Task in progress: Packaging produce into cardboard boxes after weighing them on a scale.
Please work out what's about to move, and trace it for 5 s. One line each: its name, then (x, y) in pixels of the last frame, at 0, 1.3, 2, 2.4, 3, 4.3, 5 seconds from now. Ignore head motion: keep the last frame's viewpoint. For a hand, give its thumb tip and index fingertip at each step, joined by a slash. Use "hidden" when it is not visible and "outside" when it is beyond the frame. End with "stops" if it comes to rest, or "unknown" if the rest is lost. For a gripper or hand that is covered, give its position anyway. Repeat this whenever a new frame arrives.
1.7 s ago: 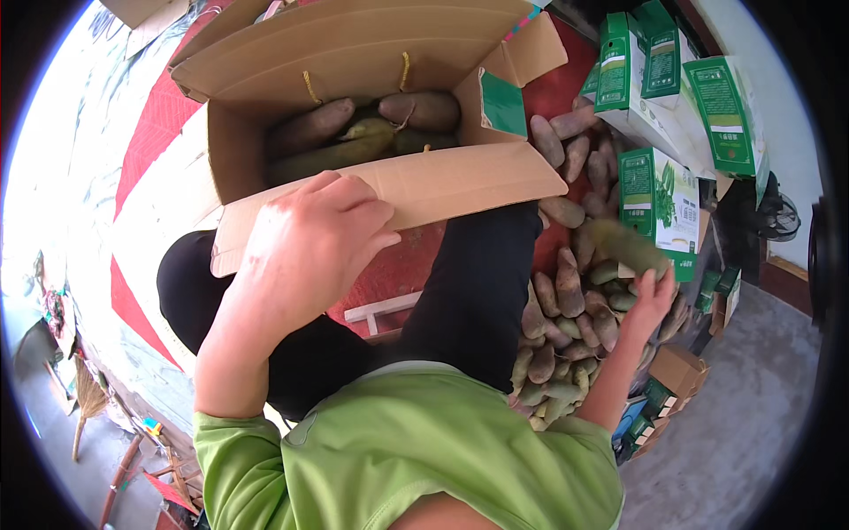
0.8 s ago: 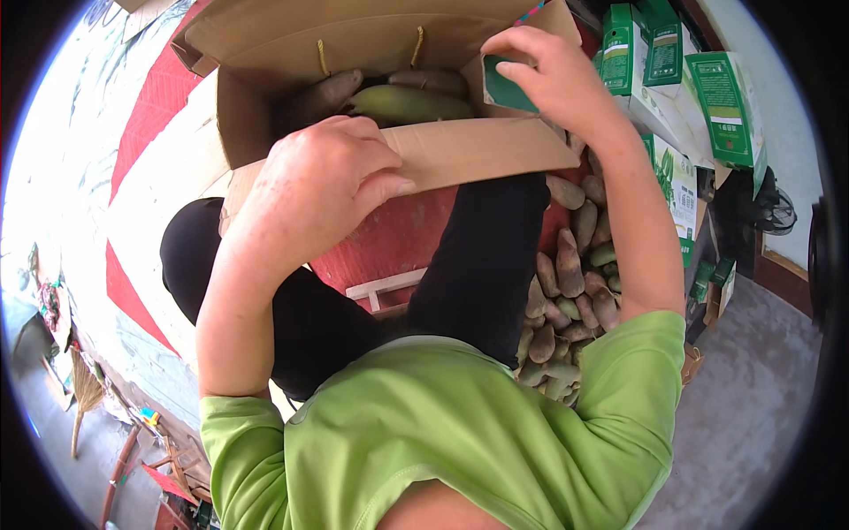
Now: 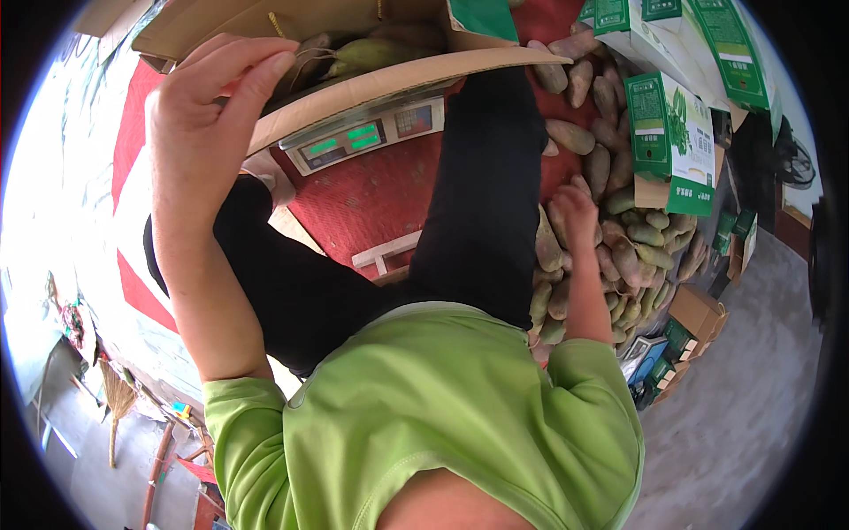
green and white cardboard radish box: (352, 53) (352, 53) (352, 53) (337, 38) (315, 32) (344, 34) (216, 57)
tapered green radish: hidden hidden hidden (664, 194) (279, 48) hidden hidden
left hand: (283, 64)/(283, 53) (196, 67)/(204, 58) (243, 60)/(244, 49) (277, 128)/(275, 124) (255, 114)/(256, 110) (306, 97)/(312, 91) (145, 182)/(144, 180)
right hand: (560, 198)/(559, 187) (592, 300)/(607, 312) (591, 311)/(585, 313) (651, 211)/(668, 194) (372, 50)/(335, 4) outside unknown

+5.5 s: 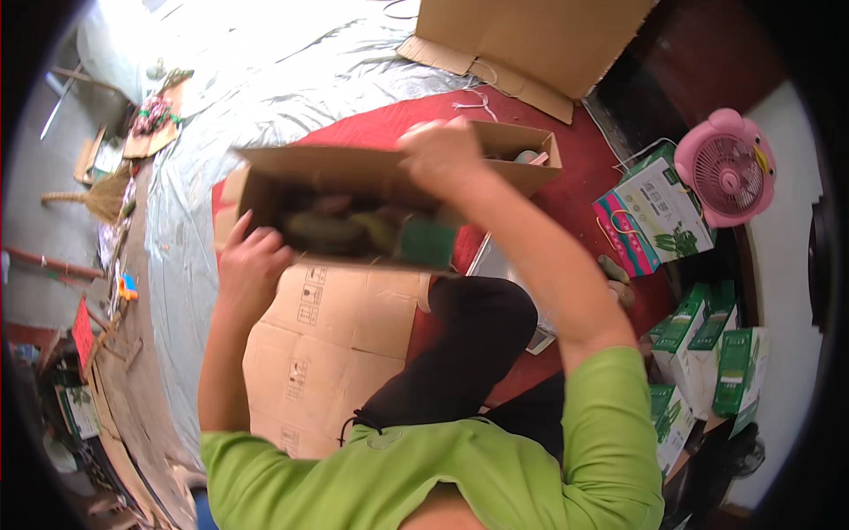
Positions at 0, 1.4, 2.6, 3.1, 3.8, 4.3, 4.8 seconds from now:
green and white cardboard radish box: (352, 212) (331, 324) stops
left hand: (279, 258)/(282, 263) (636, 412)/(655, 374) (740, 449)/(744, 439) unknown
right hand: (410, 163)/(417, 156) (633, 309)/(628, 307) (644, 360)/(642, 355) (645, 371)/(643, 366) (716, 399)/(716, 407) (729, 389)/(725, 394) (734, 413)/(735, 416)

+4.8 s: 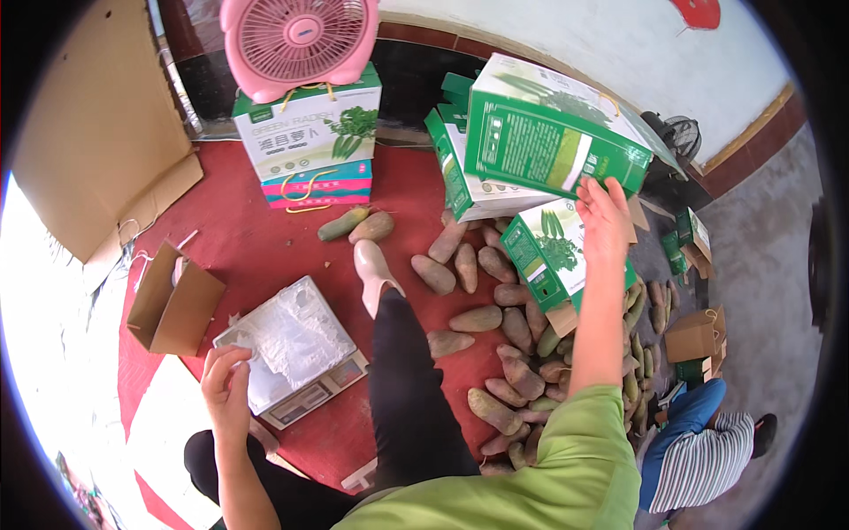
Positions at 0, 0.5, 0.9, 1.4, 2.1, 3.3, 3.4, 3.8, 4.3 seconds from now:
green and white cardboard radish box: (560, 132) (222, 394) (194, 404) (221, 389) (219, 379) (252, 349) (254, 347) (255, 351) (262, 360)
left hand: (243, 369)/(247, 358) (193, 384)/(193, 373) (147, 412)/(117, 389) (236, 434)/(227, 413) (232, 433)/(235, 416) (224, 413)/(226, 397) (226, 413)/(227, 396) (231, 420)/(237, 407) (245, 431)/(249, 413)
right hand: (595, 182)/(603, 175) (378, 304)/(375, 271) (325, 357)/(309, 341) (331, 290)/(335, 276) (296, 296)/(295, 272) (508, 419)/(517, 407) (506, 420)/(515, 406) (487, 422)/(498, 396) (484, 428)/(488, 400)

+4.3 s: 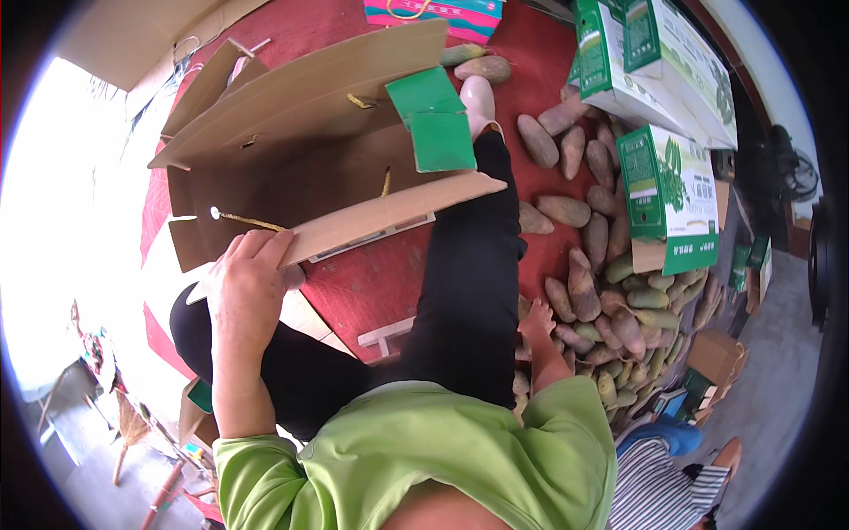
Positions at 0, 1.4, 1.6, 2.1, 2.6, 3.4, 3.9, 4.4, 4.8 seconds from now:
green and white cardboard radish box: (325, 166) (274, 177) (275, 176) (301, 160) (339, 163) (328, 153) (321, 164) (302, 176) (296, 183)
brownish green radish: hidden (322, 179) (360, 194) (352, 185) stops
long green radish: hidden hidden hidden hidden hidden hidden (572, 397) (637, 202) (301, 133)
left hand: (272, 258)/(284, 234) (285, 260)/(287, 254) (284, 263)/(286, 254) (262, 247)/(276, 226) (256, 233)/(265, 214) (250, 222)/(253, 212) (265, 240)/(277, 225) (277, 264)/(288, 237) (280, 260)/(291, 239)
right hand: (521, 328)/(537, 301) (363, 177)/(329, 150) (381, 184)/(360, 163) (424, 102)/(414, 63) (558, 325)/(562, 318) (550, 391)/(567, 389) (563, 381)/(577, 380) (610, 259)/(642, 212) (346, 177)/(297, 115)

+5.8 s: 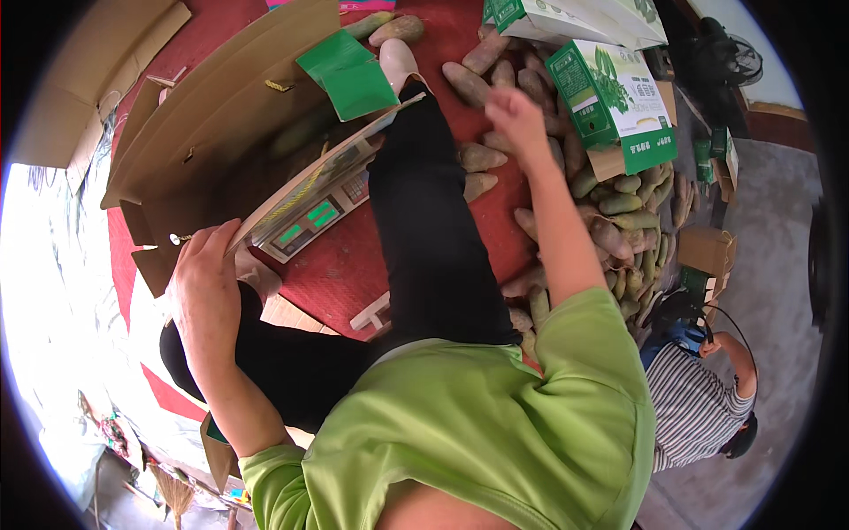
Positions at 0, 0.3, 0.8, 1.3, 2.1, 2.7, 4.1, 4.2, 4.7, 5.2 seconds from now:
green and white cardboard radish box: (252, 146) (252, 150) (258, 160) (247, 164) (238, 172) (242, 170) (233, 174) (226, 179) (257, 155) (259, 146)
pinkish brown radish: (479, 185) (479, 185) (486, 182) (489, 168) (162, 170) (231, 184) hidden hidden hidden hidden
left hand: (223, 249)/(230, 226) (220, 258)/(226, 232) (233, 265)/(234, 232) (234, 265)/(233, 233) (241, 251)/(244, 238) (243, 256)/(245, 241) (238, 257)/(241, 230) (231, 256)/(236, 230) (226, 245)/(225, 222) (228, 255)/(223, 229)
right hand: (485, 107)/(486, 93) (476, 184)/(480, 183) (471, 179)/(471, 194) (479, 172)/(490, 173) (253, 137)/(218, 60) (275, 140)/(257, 128) (223, 179)/(217, 153) (194, 166)/(187, 146) (464, 102)/(458, 86) (480, 196)/(483, 179)

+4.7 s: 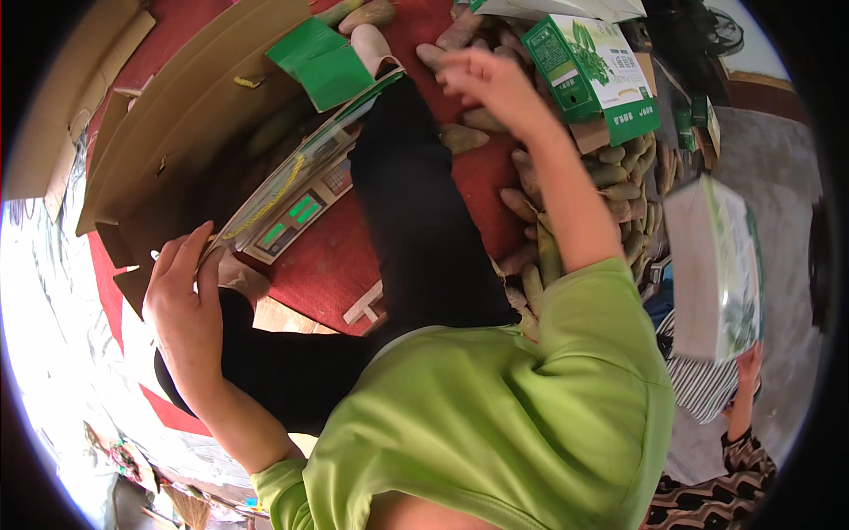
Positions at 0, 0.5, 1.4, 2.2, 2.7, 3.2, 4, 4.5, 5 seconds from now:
green and white cardboard radish box: (232, 152) (230, 147) (227, 173) (226, 169) (225, 166) (220, 165) (229, 154) stops
pinkish brown radish: (463, 138) (463, 138) hidden outside (198, 166) hidden hidden (218, 180) (218, 180)
slender green radish: hidden (569, 229) (569, 229) (569, 229) (569, 229) (569, 229) (573, 229) (570, 229) (563, 169)
left hand: (207, 253)/(204, 228) (210, 263)/(203, 236) (235, 267)/(216, 241) (238, 267)/(222, 241) (235, 273)/(222, 246) (210, 269)/(205, 239) (165, 250)/(161, 224) (195, 248)/(185, 234) (253, 274)/(222, 260)
right hand: (446, 80)/(438, 64) (465, 176)/(466, 159) (468, 181)/(453, 162) (478, 26)/outside (217, 181)/(170, 148) (341, 35)/(323, 5) (550, 249)/(551, 235) (559, 224)/(559, 218) (558, 189)/(573, 166)

